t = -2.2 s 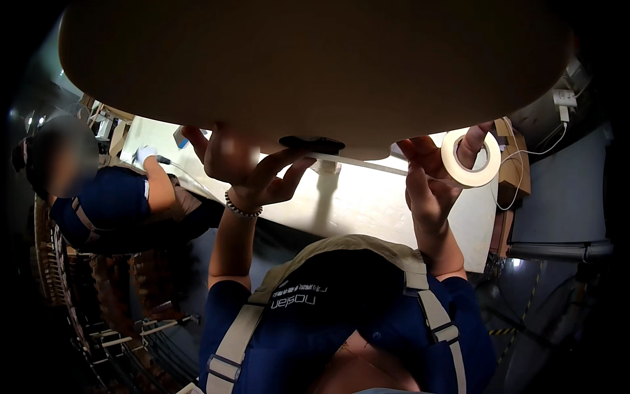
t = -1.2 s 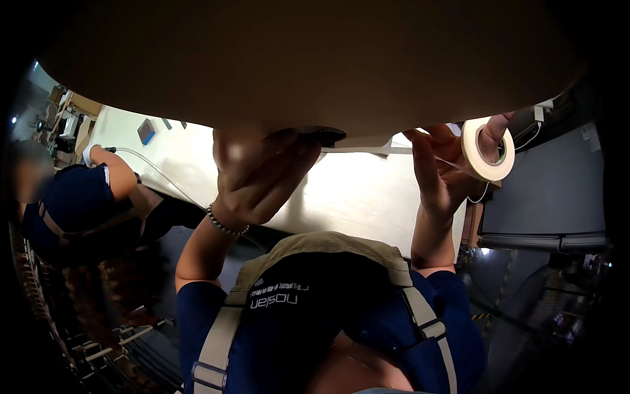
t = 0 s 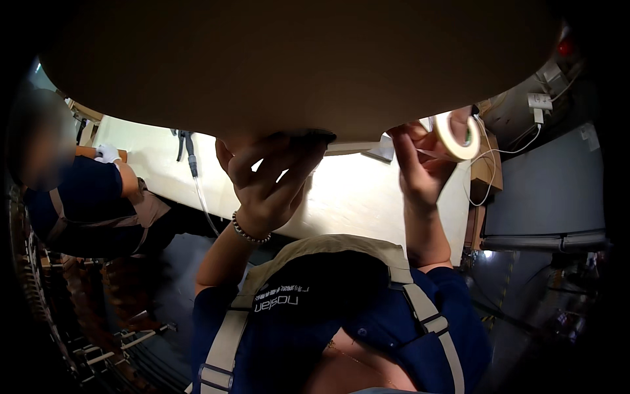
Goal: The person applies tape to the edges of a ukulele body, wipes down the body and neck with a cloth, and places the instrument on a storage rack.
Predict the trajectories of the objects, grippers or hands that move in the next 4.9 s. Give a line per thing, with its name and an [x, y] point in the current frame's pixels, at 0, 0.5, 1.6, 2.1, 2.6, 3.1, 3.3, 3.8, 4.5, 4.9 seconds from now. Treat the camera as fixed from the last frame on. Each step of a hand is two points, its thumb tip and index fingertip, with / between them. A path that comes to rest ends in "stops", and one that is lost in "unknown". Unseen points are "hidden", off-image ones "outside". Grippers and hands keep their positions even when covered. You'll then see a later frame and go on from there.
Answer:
unfinished wooden ukulele: [305, 89] [214, 108] [310, 180] [306, 183] [298, 185] [294, 185] [290, 183] [284, 187] [274, 165] [283, 172]
roll of white masking tape: [457, 134] [324, 160] [381, 206] [421, 220] [435, 217] [433, 216] [433, 217] [432, 216] [417, 223] [439, 235]
left hand: [310, 156]/[320, 150] [254, 166]/[244, 161] [302, 205]/[301, 195] [294, 203]/[302, 197] [301, 212]/[312, 199] [318, 215]/[334, 196] [326, 217]/[344, 198] [373, 224]/[398, 208] [401, 207]/[399, 210] [368, 211]/[372, 197]
right hand: [395, 135]/[467, 90] [289, 175]/[313, 126] [362, 199]/[386, 185] [404, 213]/[428, 202] [421, 211]/[440, 202] [419, 210]/[439, 201] [419, 211]/[438, 202] [417, 210]/[437, 201] [405, 214]/[419, 212] [428, 239]/[441, 234]

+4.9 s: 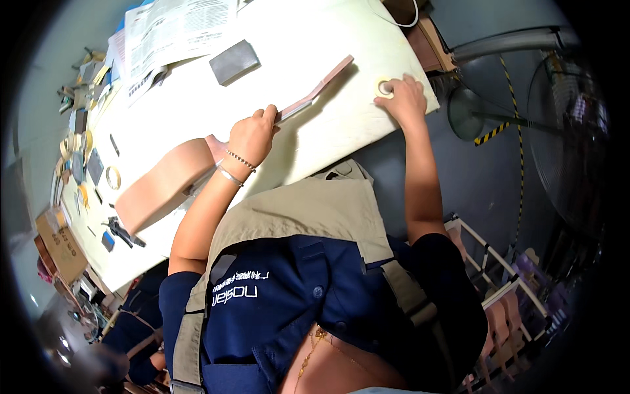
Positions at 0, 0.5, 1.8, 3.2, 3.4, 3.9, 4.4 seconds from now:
unfinished wooden ukulele: [197, 160] [205, 173] [225, 157] outside [389, 388] stops
left hand: [280, 133]/[271, 116] [296, 136]/[283, 125] [159, 208]/[150, 193] [392, 284]/[405, 277] [393, 281]/[406, 274] [384, 279]/[396, 273] [380, 265]/[392, 263]
right hand: [377, 101]/[389, 84] [301, 126]/[292, 111] [280, 126]/[269, 123] outside outside outside outside

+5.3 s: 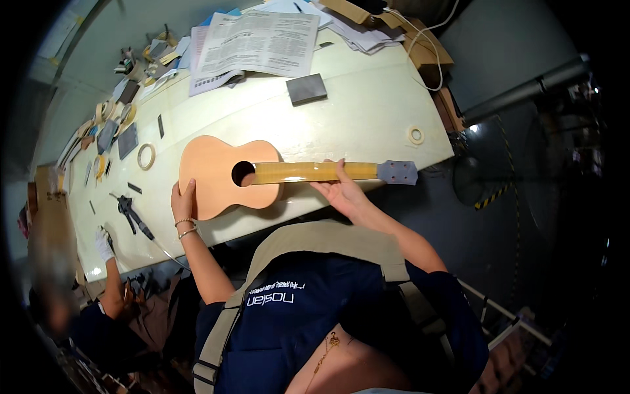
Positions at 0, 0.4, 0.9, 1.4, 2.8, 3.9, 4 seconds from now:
unfinished wooden ukulele: [266, 173] [254, 166] [254, 166] [254, 166] [251, 170] stops
newspaper sheet: [259, 43] [264, 35] [268, 23] [241, 14] [220, 169] [219, 151] [219, 154]
left hand: [193, 179]/[187, 177] [271, 87]/[271, 82] [272, 68]/[266, 66] [213, 28]/[215, 32] [233, 177]/[209, 138] [245, 188]/[231, 173] [249, 191]/[235, 177]
right hand: [342, 158]/[323, 161] [307, 163]/[302, 163] [335, 122]/[330, 122] [329, 122]/[328, 120] [299, 154]/[302, 156] stops

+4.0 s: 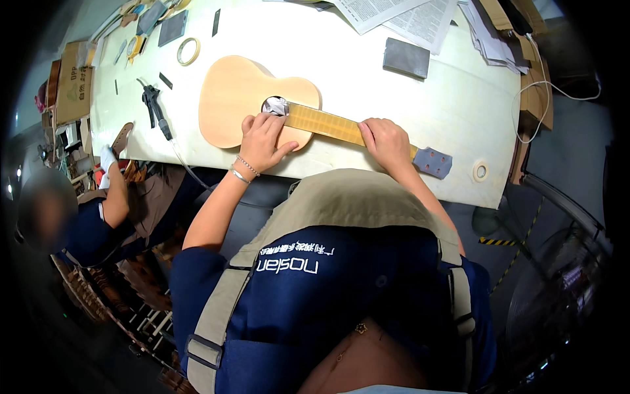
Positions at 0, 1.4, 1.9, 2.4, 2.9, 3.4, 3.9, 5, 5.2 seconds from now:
unfinished wooden ukulele: [303, 117] [302, 116] [304, 118] [360, 81] [403, 114] [424, 122] [424, 122] [417, 120] [418, 120]
roll of white masking tape: [480, 171] [480, 171] [480, 171] [480, 171] [490, 203] [435, 190] [439, 190] [528, 186] [527, 187]
newspaper sheet: [276, 107] [278, 112] [280, 115] [348, 125] [411, 141] hidden hidden hidden hidden
left hand: [292, 137]/[283, 115] [269, 112]/[274, 103] [272, 110]/[271, 104] [342, 84]/[352, 54] [291, 93]/[295, 94] [367, 135]/[375, 141] [392, 181]/[393, 173] [289, 118]/[291, 119] [289, 118]/[290, 120]
right hand: [362, 125]/[369, 129] [363, 125]/[368, 126] [366, 125]/[367, 125] [452, 181]/[448, 184] [488, 205]/[488, 194] [412, 189]/[421, 167] [408, 181]/[426, 165] [515, 175]/[534, 175] [514, 175]/[534, 175]

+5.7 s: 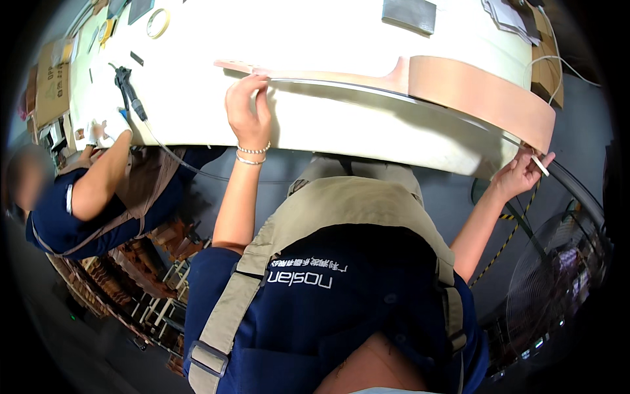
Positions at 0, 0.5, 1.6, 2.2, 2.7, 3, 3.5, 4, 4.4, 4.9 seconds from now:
unfinished wooden ukulele: [426, 79] [428, 79] [434, 79] [476, 78] hidden hidden hidden hidden hidden hidden
roll of white masking tape: [539, 164] [538, 161] [529, 153] [508, 131] hidden hidden hidden hidden hidden hidden
newspaper sheet: hidden hidden hidden hidden [579, 169] [88, 166] [128, 223] [218, 218] [227, 257] [255, 281]
left hand: [264, 87]/[265, 80] [274, 98]/[283, 77] [366, 100]/[394, 94] [470, 112]/[502, 58] unknown
right hand: [528, 151]/[548, 153] [524, 144]/[545, 149] [512, 133]/[540, 144] [487, 113]/[515, 124] unknown

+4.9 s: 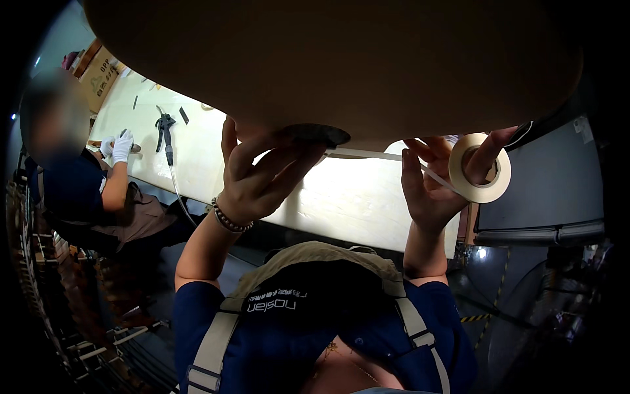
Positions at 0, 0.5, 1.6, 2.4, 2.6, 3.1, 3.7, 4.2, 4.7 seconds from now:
unfinished wooden ukulele: [325, 89] [324, 87] [291, 162] [304, 175] stops
roll of white masking tape: [479, 167] [485, 165] [343, 183] [353, 199] [351, 199] [432, 219] [427, 215] stops
left hand: [307, 163]/[320, 153] [309, 161]/[322, 151] [290, 197]/[282, 186] [283, 200]/[283, 194] [280, 198]/[285, 193] [272, 197]/[281, 193] [294, 206]/[311, 195] [309, 212]/[325, 195] [346, 218]/[367, 204]
right hand: [406, 147]/[511, 133] [403, 142]/[517, 124] [334, 196]/[328, 163] [337, 195]/[352, 177] [336, 194]/[351, 177] [420, 213]/[437, 206] [414, 210]/[430, 201] stops

